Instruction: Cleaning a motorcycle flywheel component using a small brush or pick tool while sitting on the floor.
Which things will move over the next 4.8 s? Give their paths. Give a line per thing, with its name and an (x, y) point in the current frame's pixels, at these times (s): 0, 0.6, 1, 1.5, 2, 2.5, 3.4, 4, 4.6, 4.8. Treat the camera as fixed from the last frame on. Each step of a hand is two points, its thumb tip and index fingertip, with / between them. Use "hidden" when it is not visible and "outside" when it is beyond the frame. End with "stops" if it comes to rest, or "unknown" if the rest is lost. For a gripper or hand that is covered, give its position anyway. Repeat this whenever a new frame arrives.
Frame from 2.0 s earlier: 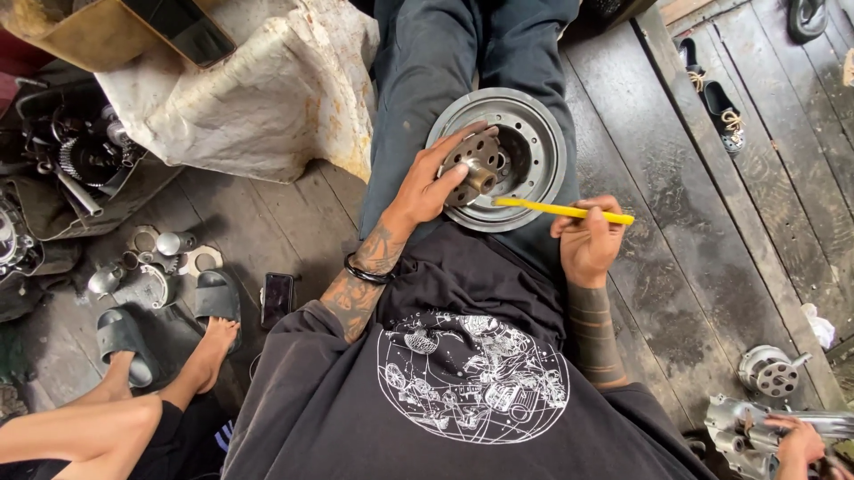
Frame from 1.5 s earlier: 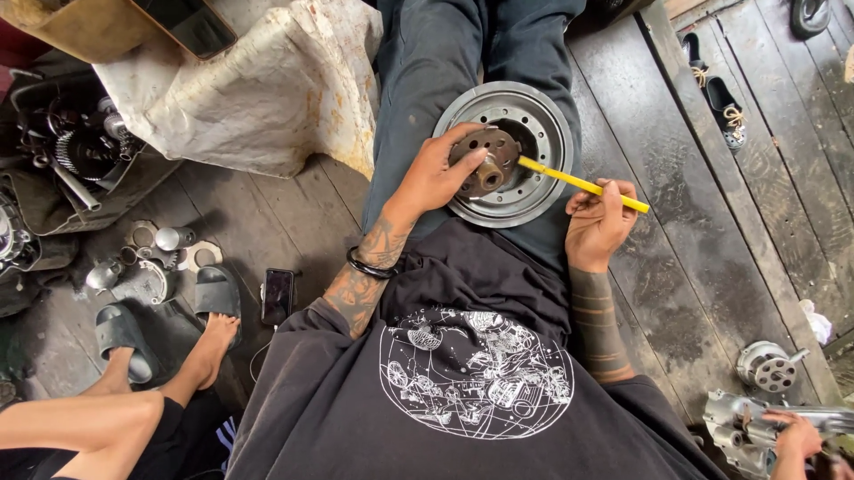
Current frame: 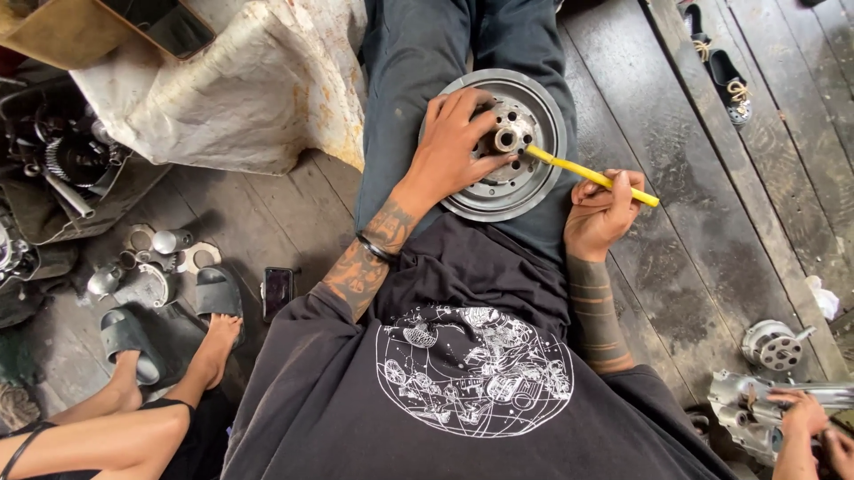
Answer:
yellow-handled wire brush: (591, 176) (584, 176) (581, 179) (578, 178) (564, 188) (583, 187) (538, 113) (544, 124) (532, 119) (532, 120)
perforated metal hub with short shaft: (504, 137) (502, 142) (503, 143) (502, 143) (499, 149) (498, 149) (498, 148) stops
left hand: (515, 157)/(493, 130) (494, 162)/(509, 133) (498, 159)/(512, 129) (495, 155)/(506, 129) (462, 131)/(475, 111) (447, 117)/(454, 95) (440, 129)/(450, 115) (434, 127)/(449, 114) (434, 124)/(447, 113) (447, 135)/(449, 118)
right hand: (623, 174)/(609, 181) (615, 173)/(601, 175) (614, 172)/(598, 175) (610, 172)/(594, 177) (593, 178)/(580, 186) (626, 176)/(599, 180) (490, 160)/(509, 154) (482, 163)/(510, 179) (482, 154)/(504, 167) (482, 153)/(504, 168)

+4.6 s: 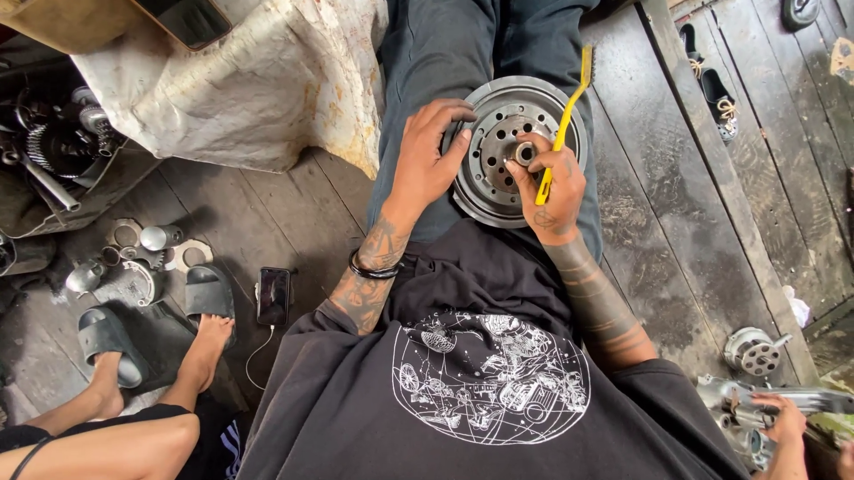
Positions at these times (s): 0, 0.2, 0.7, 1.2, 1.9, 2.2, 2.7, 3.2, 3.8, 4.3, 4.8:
yellow-handled wire brush: (563, 127) (563, 128) (565, 126) (564, 124) (601, 128) (591, 137) (595, 165) (573, 203) (587, 177) (583, 183) (572, 173)
left hand: (465, 128)/(478, 117) (475, 138)/(479, 122) (481, 145)/(484, 134) (482, 147)/(485, 141) (481, 142)/(483, 137) stops
right hand: (509, 159)/(532, 174) (509, 159)/(531, 174) (510, 160)/(532, 174) (510, 159)/(533, 171) (561, 168)/(562, 158) (655, 182)/(597, 144) (651, 165)/(601, 158) (622, 186)/(583, 201) (634, 171)/(600, 182) (622, 179)/(595, 188) (610, 170)/(590, 183)

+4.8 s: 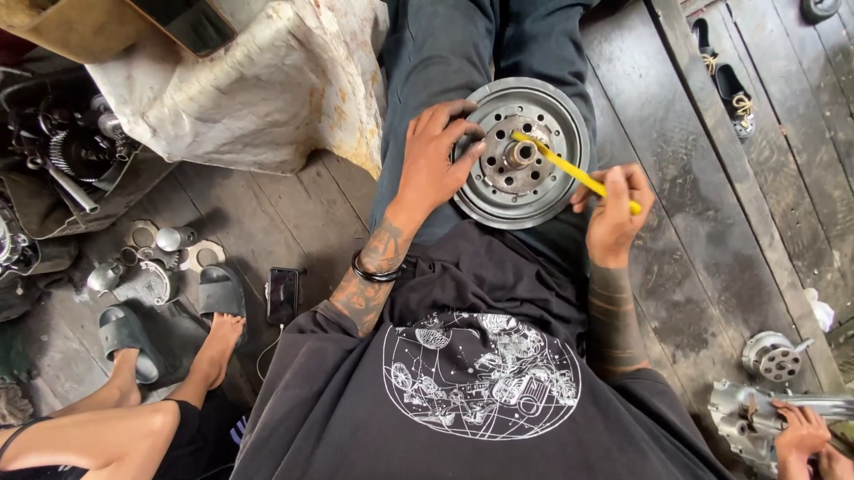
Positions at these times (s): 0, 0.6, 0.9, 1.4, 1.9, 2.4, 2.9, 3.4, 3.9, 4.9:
yellow-handled wire brush: (576, 172) (582, 175) (587, 174) (577, 175) (585, 175) (596, 164) (603, 163) (596, 165) (587, 171) (579, 169)
right hand: (615, 169)/(595, 182) (625, 172)/(605, 184) (632, 172)/(613, 187) (619, 171)/(602, 188) (631, 172)/(614, 188) (644, 165)/(626, 183) (651, 162)/(635, 177) (646, 166)/(630, 181) (630, 170)/(620, 190) (623, 168)/(610, 186)

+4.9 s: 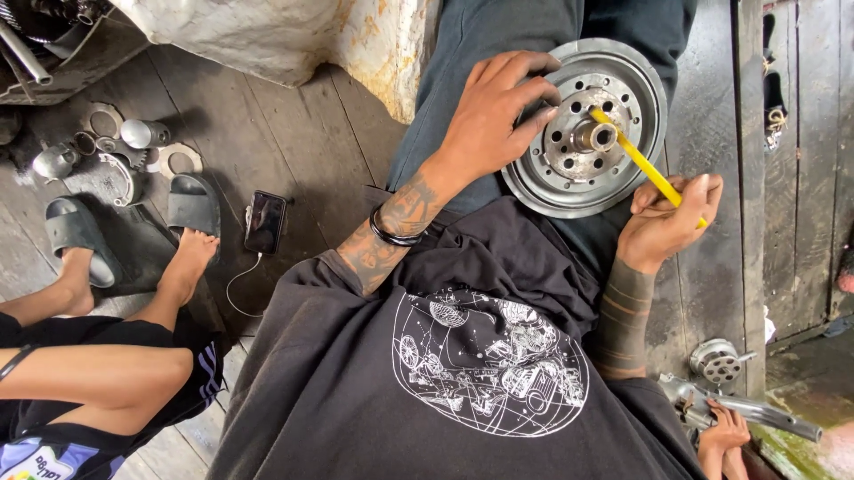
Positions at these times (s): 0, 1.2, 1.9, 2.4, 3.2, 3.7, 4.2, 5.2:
yellow-handled wire brush: (649, 169) (669, 173) (649, 176) (655, 175) (666, 169) (668, 171) (649, 177) (662, 168)
large round gray flywheel: (584, 128) (599, 135) stops
right hand: (703, 181)/(677, 195) (724, 186)/(689, 209) (704, 183)/(679, 203) (712, 185)/(681, 204) (721, 184)/(693, 200) (722, 188)/(692, 201) (705, 187)/(676, 205) (716, 184)/(687, 200)

